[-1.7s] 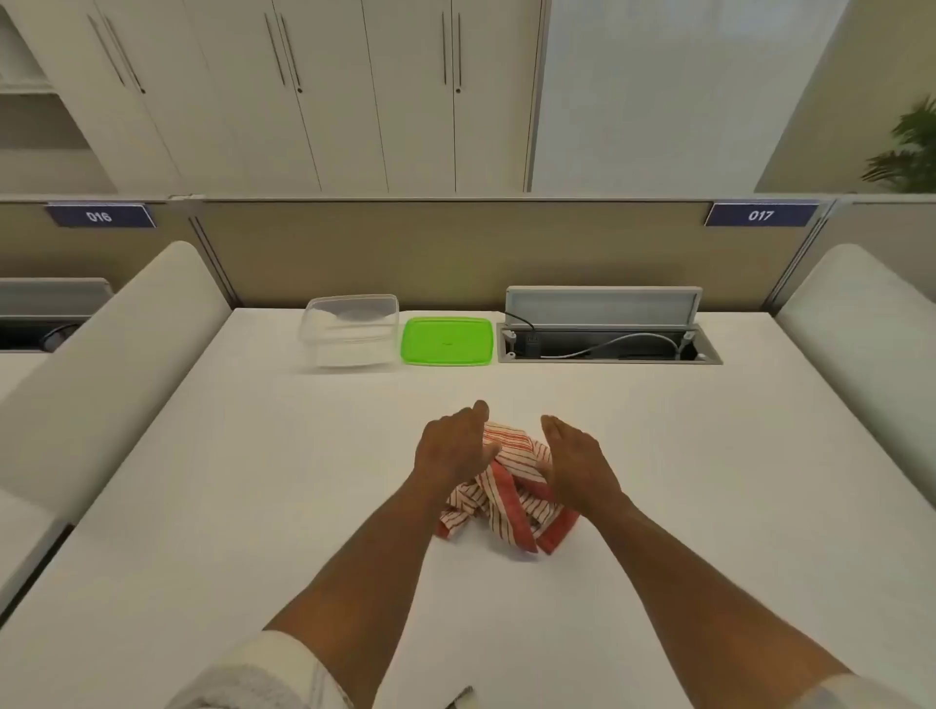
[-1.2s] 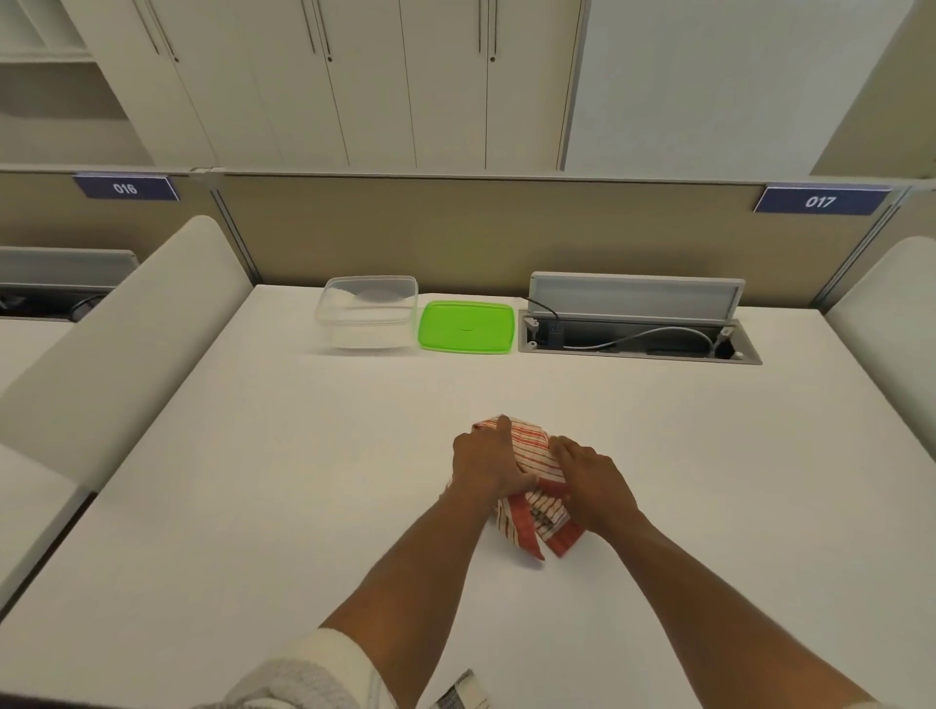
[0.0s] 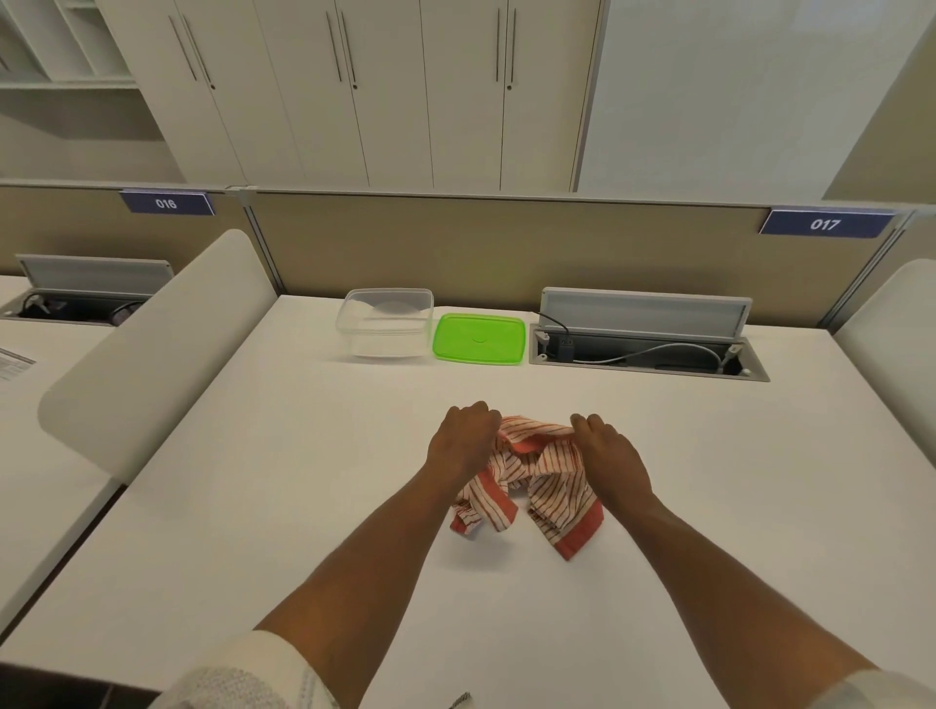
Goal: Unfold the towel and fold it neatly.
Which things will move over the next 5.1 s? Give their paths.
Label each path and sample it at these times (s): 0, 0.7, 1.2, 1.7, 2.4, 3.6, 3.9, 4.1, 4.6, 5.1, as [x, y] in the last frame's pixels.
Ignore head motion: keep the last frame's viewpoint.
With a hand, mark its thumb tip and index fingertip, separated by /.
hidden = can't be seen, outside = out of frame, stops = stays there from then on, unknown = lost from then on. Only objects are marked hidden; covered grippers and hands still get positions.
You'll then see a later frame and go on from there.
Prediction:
red and white checked towel: [532, 472] [530, 422] [532, 379] [552, 322] [545, 473] [547, 460] [549, 453] [548, 458] stops
left hand: [472, 430]/[490, 423] [419, 348]/[437, 345] [402, 270]/[405, 276] [411, 221]/[407, 228] [416, 433]/[405, 436] [435, 403]/[436, 400] [438, 399]/[440, 395] [436, 397]/[423, 397] [449, 405]/[432, 423] [455, 407]/[441, 387]
right hand: [577, 457]/[576, 425] [666, 341]/[660, 345] [706, 273]/[696, 279] [743, 232]/[744, 247] [711, 495]/[716, 499] [663, 412]/[670, 420] [660, 402]/[666, 408] [653, 410]/[671, 410] [631, 448]/[656, 431] [632, 448]/[654, 428]

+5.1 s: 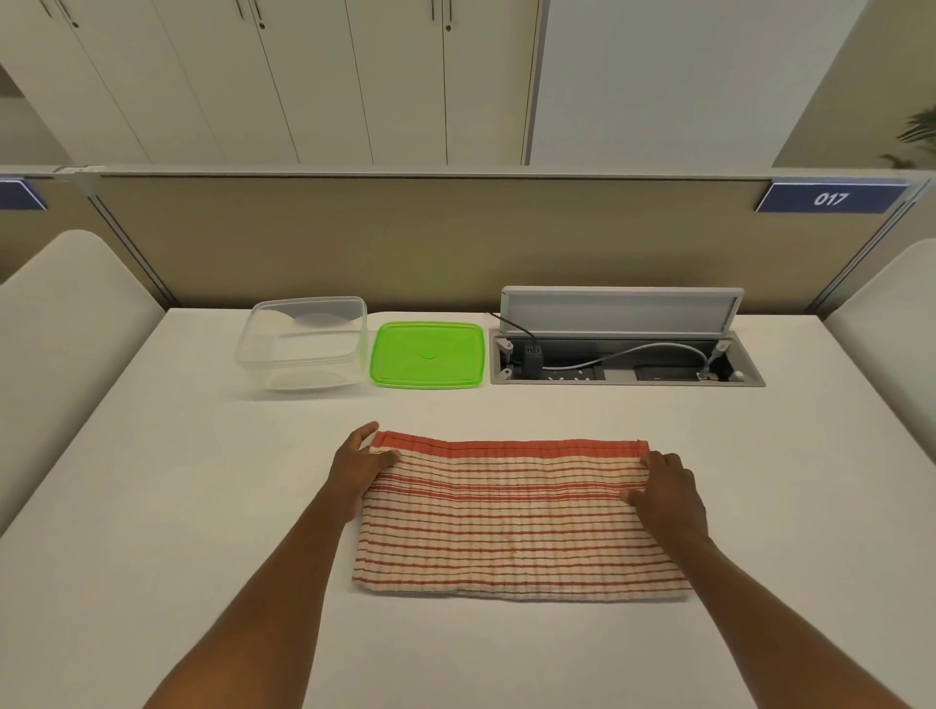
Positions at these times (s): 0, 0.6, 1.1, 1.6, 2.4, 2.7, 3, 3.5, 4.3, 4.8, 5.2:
red and white checked towel: [515, 517] [520, 515] [513, 515] [508, 511] [575, 519] [589, 520] [591, 518] [580, 516] [578, 518] [589, 507] [603, 501]
left hand: [400, 460]/[382, 431] [389, 453]/[394, 423] [387, 450]/[381, 428] [390, 416]/[386, 395] [582, 413]/[557, 387] [614, 427]/[590, 402] [616, 430]/[607, 426] [583, 514]/[580, 481] [512, 578]/[519, 550] [524, 508]/[513, 510] [546, 514]/[536, 509]
right hand: [621, 492]/[646, 463] [382, 581]/[395, 541] [375, 593]/[373, 566] [390, 521]/[393, 515] [622, 550]/[626, 542] [649, 571]/[652, 563] [648, 580]/[680, 548] [622, 598]/[638, 558] [658, 610]/[644, 577] [664, 535]/[660, 525] [680, 483]/[678, 481]

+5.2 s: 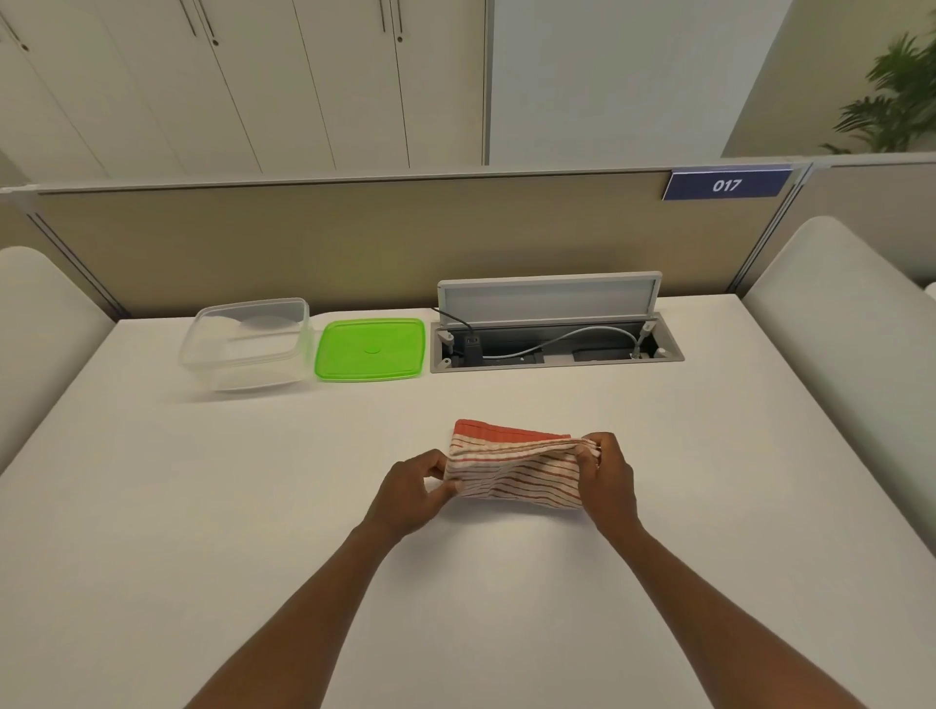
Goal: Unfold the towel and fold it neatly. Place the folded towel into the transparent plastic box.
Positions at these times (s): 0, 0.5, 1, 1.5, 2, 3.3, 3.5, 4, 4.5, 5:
red and white checked towel: [516, 468] [527, 461] [523, 461] [522, 464] [525, 467] [500, 472] [487, 475] [398, 464] [308, 398] [242, 318]
left hand: [462, 483]/[454, 479] [462, 433]/[457, 450] [452, 443]/[450, 458] [510, 478]/[507, 440] [508, 481]/[481, 435] [443, 467]/[438, 467] [424, 467]/[418, 465] [328, 466]/[327, 460] [226, 392]/[227, 390] [170, 314]/[168, 315]
right hand: [586, 447]/[586, 446] [590, 430]/[597, 431] [579, 423]/[586, 423] [519, 470]/[526, 429] [548, 467]/[574, 428] [549, 484]/[554, 468] [528, 489]/[538, 468] [437, 483]/[443, 458] [340, 407]/[348, 389] [274, 317]/[290, 298]

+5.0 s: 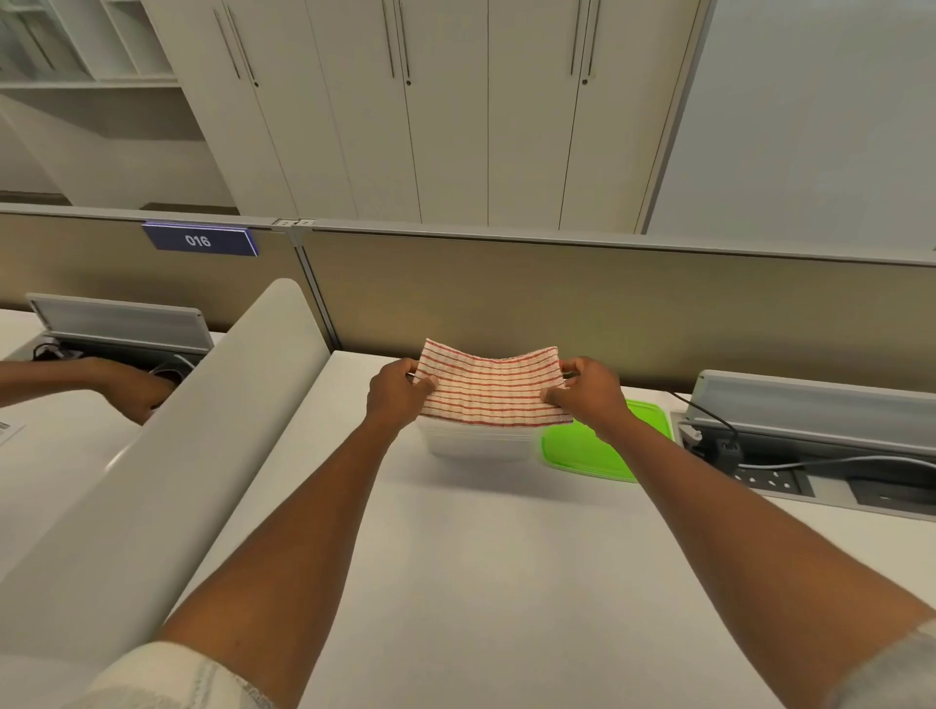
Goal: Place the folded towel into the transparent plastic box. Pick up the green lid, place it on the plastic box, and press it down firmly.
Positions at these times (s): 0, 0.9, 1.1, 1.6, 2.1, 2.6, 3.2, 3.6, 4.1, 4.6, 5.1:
red and white checked towel: [493, 387] [483, 402] [478, 399] [479, 412] [484, 413] [496, 414] [480, 412] stops
green plastic lid: [607, 441] [607, 441] [607, 441] [607, 441] [607, 441] [607, 441] [607, 441] [604, 438] [610, 439] [648, 424] [599, 393]
left hand: [433, 377]/[425, 375] [442, 380]/[429, 374] [436, 377]/[424, 374] [427, 390]/[424, 386] [447, 408]/[432, 398] [460, 395]/[460, 390] [569, 464]/[596, 444] [565, 467]/[579, 453] [566, 468]/[579, 466] [596, 432]/[599, 424] [543, 391]/[518, 352]
right hand: [544, 399]/[556, 376] [521, 393]/[529, 384] [518, 390]/[526, 383] [530, 401]/[533, 390] [540, 409]/[535, 399] [556, 397]/[551, 390] [644, 461]/[636, 428] [646, 491]/[638, 458] [680, 488]/[664, 471] [739, 446]/[734, 436] [682, 393]/[694, 377]

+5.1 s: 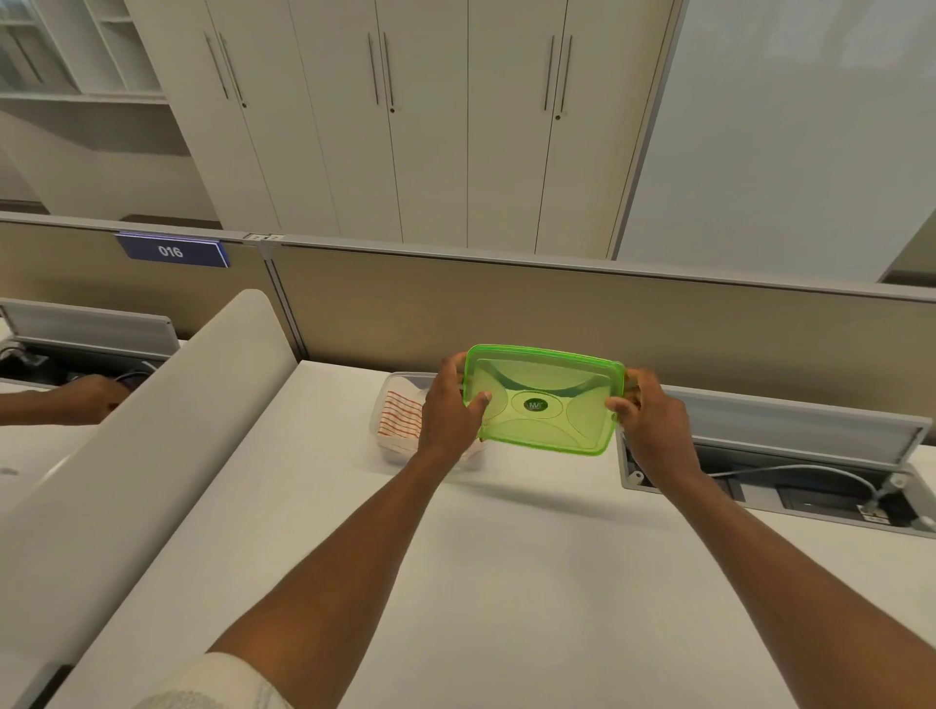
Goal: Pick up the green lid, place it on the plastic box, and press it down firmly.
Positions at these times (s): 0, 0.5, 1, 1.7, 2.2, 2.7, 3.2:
green plastic lid: [540, 401] [454, 394] [436, 407] stops
left hand: [485, 397]/[464, 361] [403, 378]/[393, 364] [396, 393]/[381, 373] [397, 396]/[385, 378] [397, 399]/[384, 374] [398, 400]/[383, 372] [410, 390]/[395, 358]
right hand: [609, 399]/[619, 385] [514, 390]/[518, 368] [477, 403]/[493, 380] [479, 402]/[495, 379] [481, 403]/[497, 379] [480, 403]/[496, 380] [466, 398]/[488, 369]

